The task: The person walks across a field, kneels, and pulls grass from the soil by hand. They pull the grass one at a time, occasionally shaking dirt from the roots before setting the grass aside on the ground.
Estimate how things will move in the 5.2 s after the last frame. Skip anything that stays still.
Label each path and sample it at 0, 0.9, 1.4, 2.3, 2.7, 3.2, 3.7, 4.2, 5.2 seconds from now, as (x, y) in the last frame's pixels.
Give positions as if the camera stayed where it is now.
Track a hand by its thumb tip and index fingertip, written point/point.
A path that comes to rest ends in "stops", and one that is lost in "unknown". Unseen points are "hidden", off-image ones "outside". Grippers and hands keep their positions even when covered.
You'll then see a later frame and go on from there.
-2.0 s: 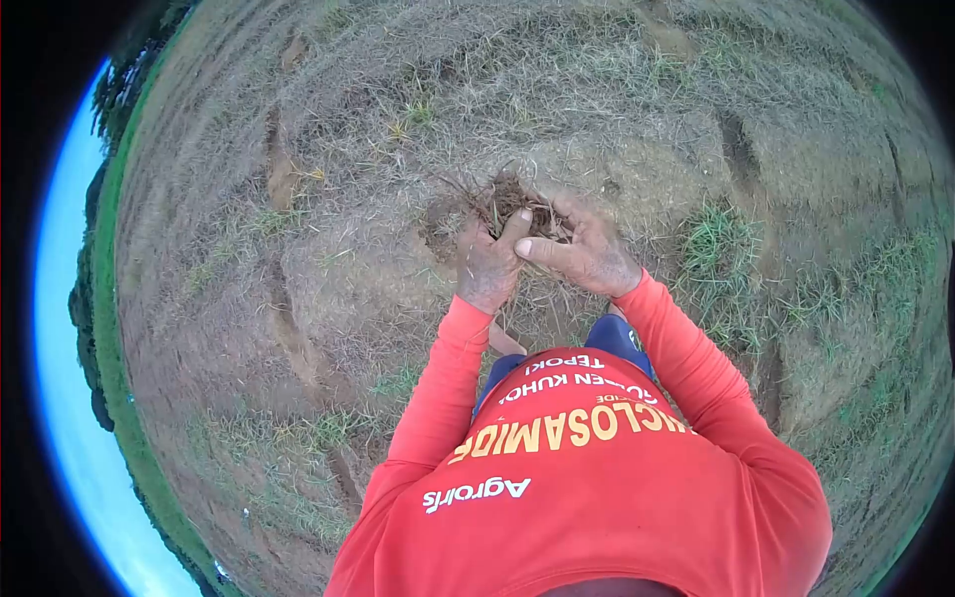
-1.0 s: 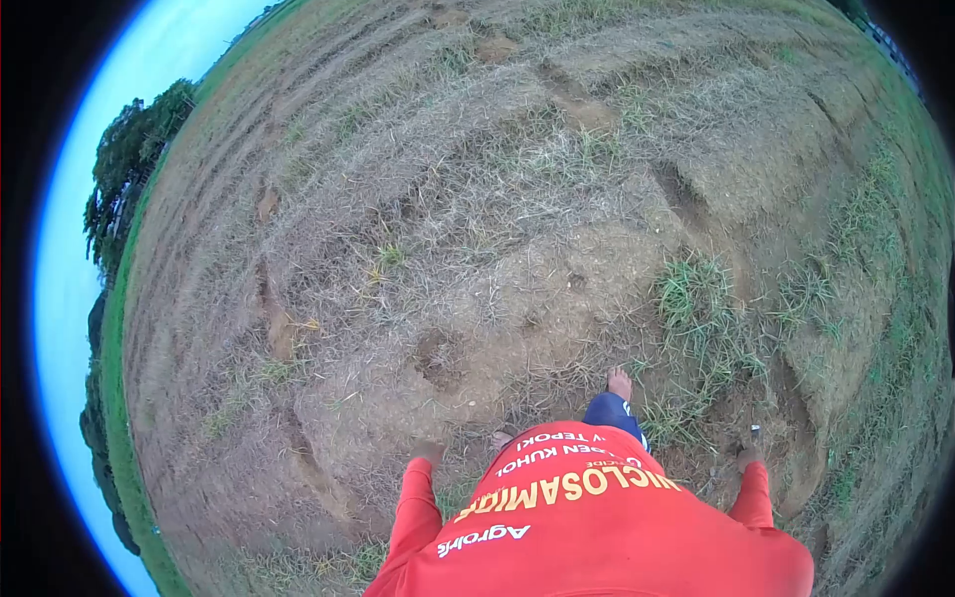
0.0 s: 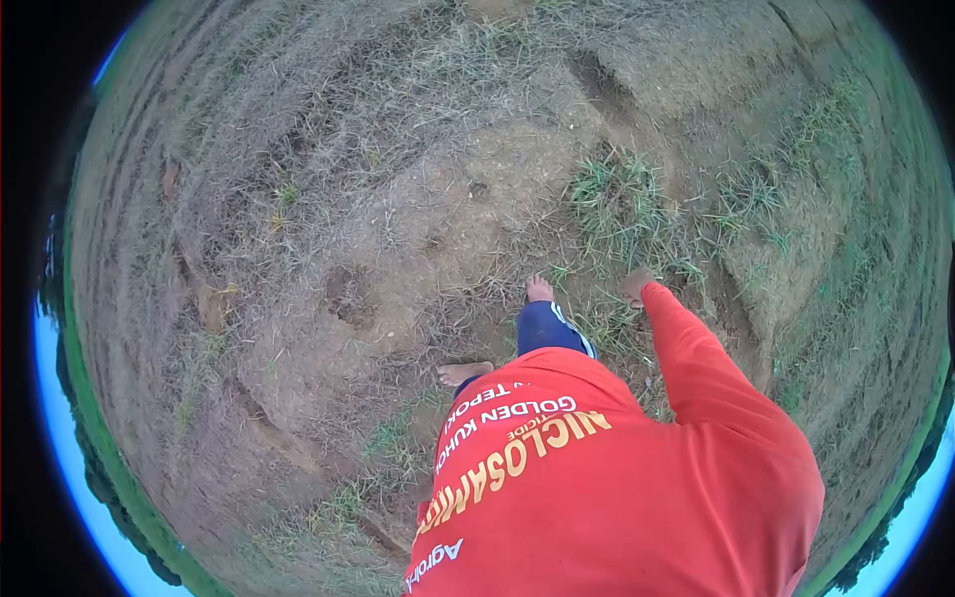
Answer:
left hand: (434, 463)/(437, 462) (441, 507)/(446, 508) (453, 498)/(456, 497) (203, 562)/(201, 557) (219, 572)/(217, 567) (350, 558)/(356, 557) (327, 552)/(327, 550) (303, 557)/(305, 556) (277, 559)/(279, 558)
right hand: (620, 281)/(620, 283) (389, 336)/(396, 337) (363, 335)/(369, 332) (257, 434)/(262, 433) (274, 439)/(279, 437) (276, 480)/(277, 478) (245, 494)/(247, 494) (232, 495)/(235, 495) (228, 499)/(231, 499)

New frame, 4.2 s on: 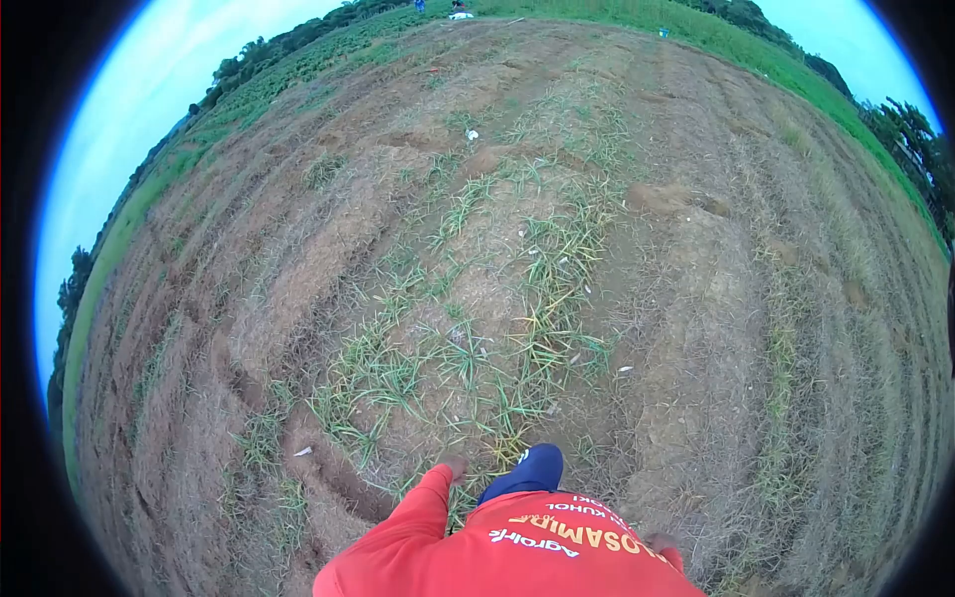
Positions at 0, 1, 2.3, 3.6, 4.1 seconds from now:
left hand: (465, 473)/(465, 473) (535, 336)/(531, 338) (565, 353)/(564, 358) (546, 370)/(550, 373) (557, 384)/(546, 386)
right hand: (653, 528)/(647, 529) (677, 410)/(671, 410) (675, 273)/(675, 277) stops

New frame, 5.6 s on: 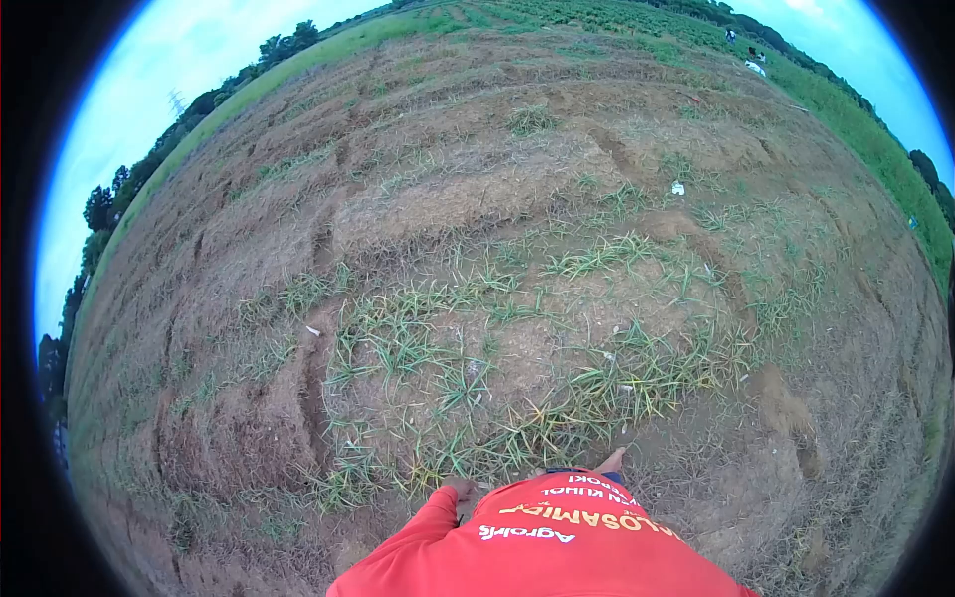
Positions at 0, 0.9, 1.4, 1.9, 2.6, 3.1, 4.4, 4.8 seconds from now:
left hand: (474, 489)/(472, 488) (474, 487)/(471, 492) (474, 488)/(472, 491) (522, 494)/(519, 495) (557, 501)/(556, 503) (499, 527)/(499, 531) (437, 430)/(435, 430) (425, 424)/(424, 424)
right hand: (640, 534)/(643, 532) (649, 517)/(645, 522) (647, 514)/(647, 515) (647, 492)/(648, 495) (688, 463)/(690, 462) (634, 490)/(634, 488) (460, 397)/(460, 383) (459, 392)/(459, 385)

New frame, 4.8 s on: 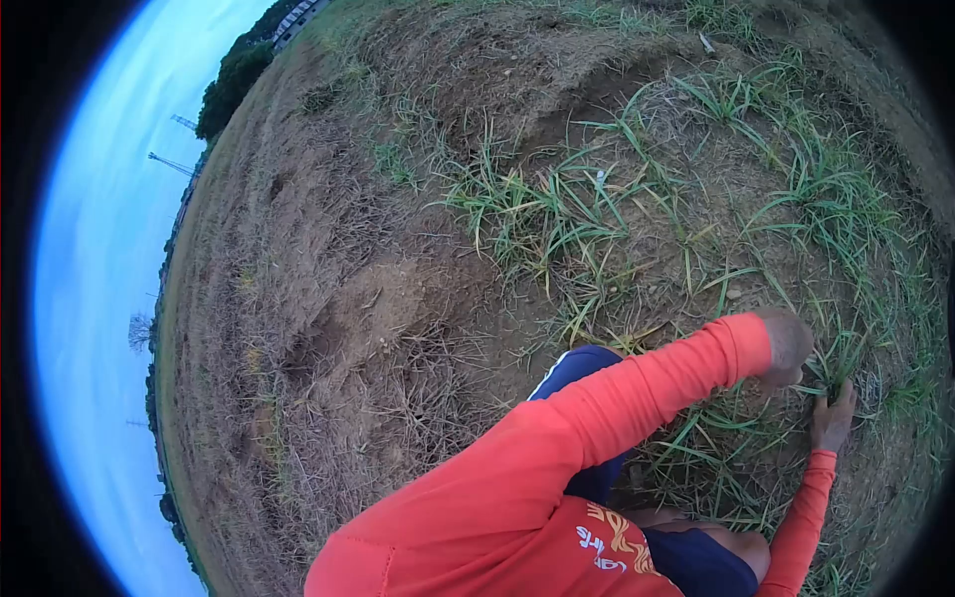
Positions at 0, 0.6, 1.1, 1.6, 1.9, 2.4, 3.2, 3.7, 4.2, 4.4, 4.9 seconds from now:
bunch of green grass with roots: (836, 370) (836, 370) (836, 370) (833, 400) (842, 386) (824, 401) (841, 401) (897, 425) (882, 417) (885, 413) (819, 238)
left hand: (786, 373)/(778, 362) (768, 345)/(759, 338) (773, 347)/(763, 331) (763, 344)/(751, 325) (769, 344)/(760, 324) (754, 343)/(738, 321) (756, 330)/(741, 309) (785, 352)/(773, 333) (811, 336)/(805, 319) (848, 382)/(851, 356) (817, 217)/(813, 225)
right hand: (831, 387)/(843, 380) (827, 395)/(834, 390) (823, 388)/(829, 387) (819, 402)/(824, 403) (822, 397)/(825, 399) (814, 403)/(818, 407) (838, 422)/(841, 421) (887, 432)/(886, 446) (868, 419)/(876, 424) (871, 410)/(870, 408) (848, 399)/(864, 374)

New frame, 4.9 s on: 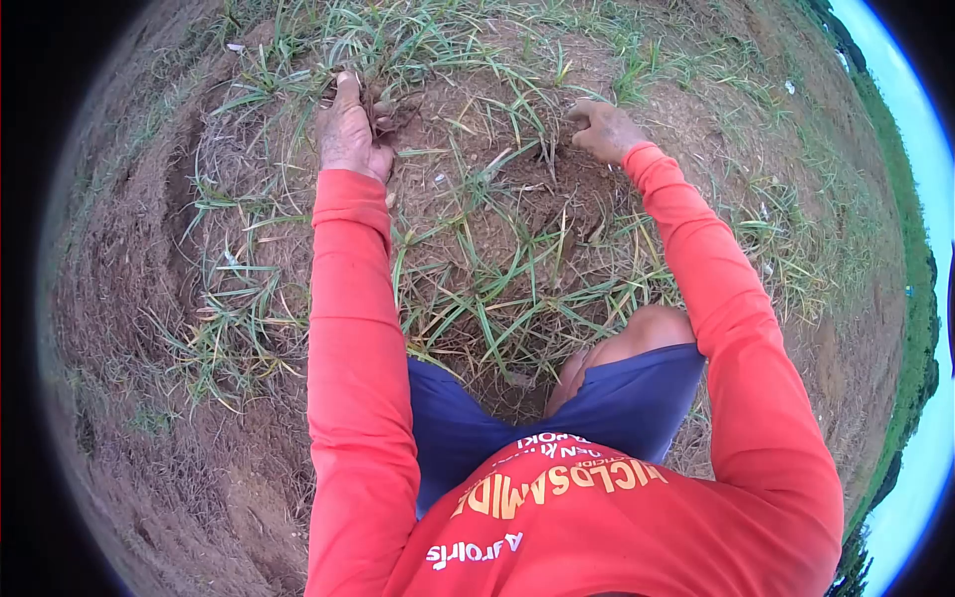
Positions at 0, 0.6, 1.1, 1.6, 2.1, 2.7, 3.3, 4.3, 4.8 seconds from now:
bunch of green grass with roots: (372, 87) (389, 84) (371, 88) (390, 89) (478, 92) (348, 154) (341, 120) (473, 124) (462, 128)
small green grass tuft: (546, 127) (532, 129) (558, 136) (609, 100) (502, 82) hidden hidden hidden hidden
left hand: (360, 74)/(366, 83) (383, 83)/(407, 98) (388, 88)/(401, 100) (420, 95)/(421, 101) (492, 115)/(484, 110) (361, 89)/(355, 94) (379, 104)/(366, 118) (504, 147)/(485, 153) (488, 148)/(473, 150)
right hand: (575, 139)/(568, 108) (556, 142)/(555, 138) (571, 138)/(577, 134) (608, 117)/(616, 117) (514, 103)/(515, 95) (541, 241)/(525, 230) (544, 246)/(543, 240) (630, 205)/(628, 170) (612, 241)/(614, 231)

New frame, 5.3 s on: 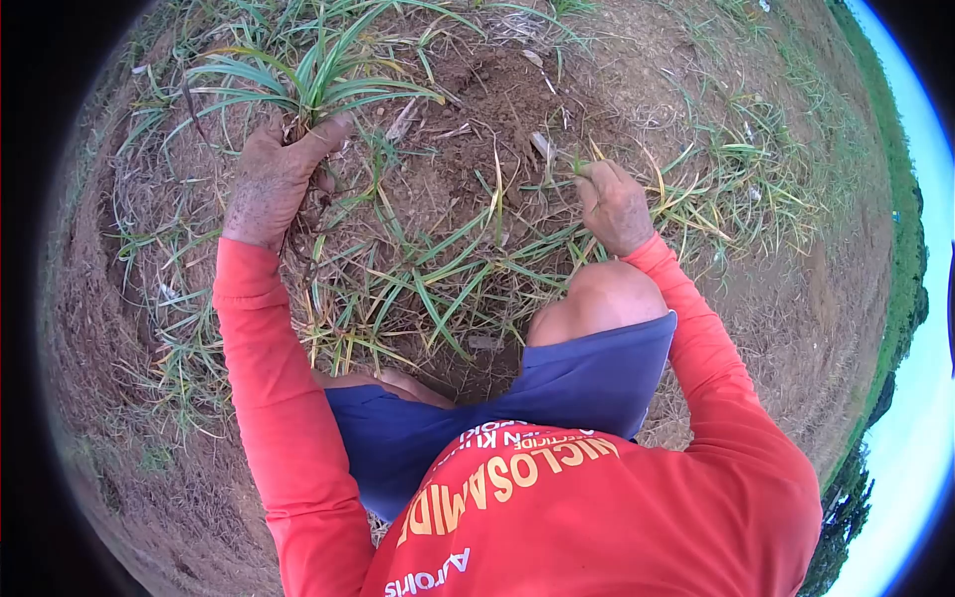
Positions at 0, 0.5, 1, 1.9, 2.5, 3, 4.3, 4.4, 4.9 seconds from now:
bunch of green grass with roots: (307, 104) (331, 90) (305, 106) (291, 116) (303, 89) (418, 83) (307, 97) (333, 93) (156, 128)
grass tuft with yellow blade: (576, 167) (550, 188) (567, 162) (631, 144) (663, 96) (463, 93) hidden hidden hidden
left hand: (347, 120)/(334, 125) (365, 110)/(352, 116) (344, 122)/(332, 128) (329, 129)/(317, 134) (347, 97)/(350, 113) (454, 110)/(441, 103) (345, 118)/(331, 140) (376, 115)/(360, 141) (198, 105)/(198, 136)
right hand: (584, 181)/(587, 173) (557, 197)/(558, 179) (567, 176)/(568, 169) (617, 151)/(619, 150) (653, 102)/(649, 105) (486, 72)/(472, 64) (595, 103)/(593, 102) (579, 94)/(572, 96) (461, 99)/(460, 77)

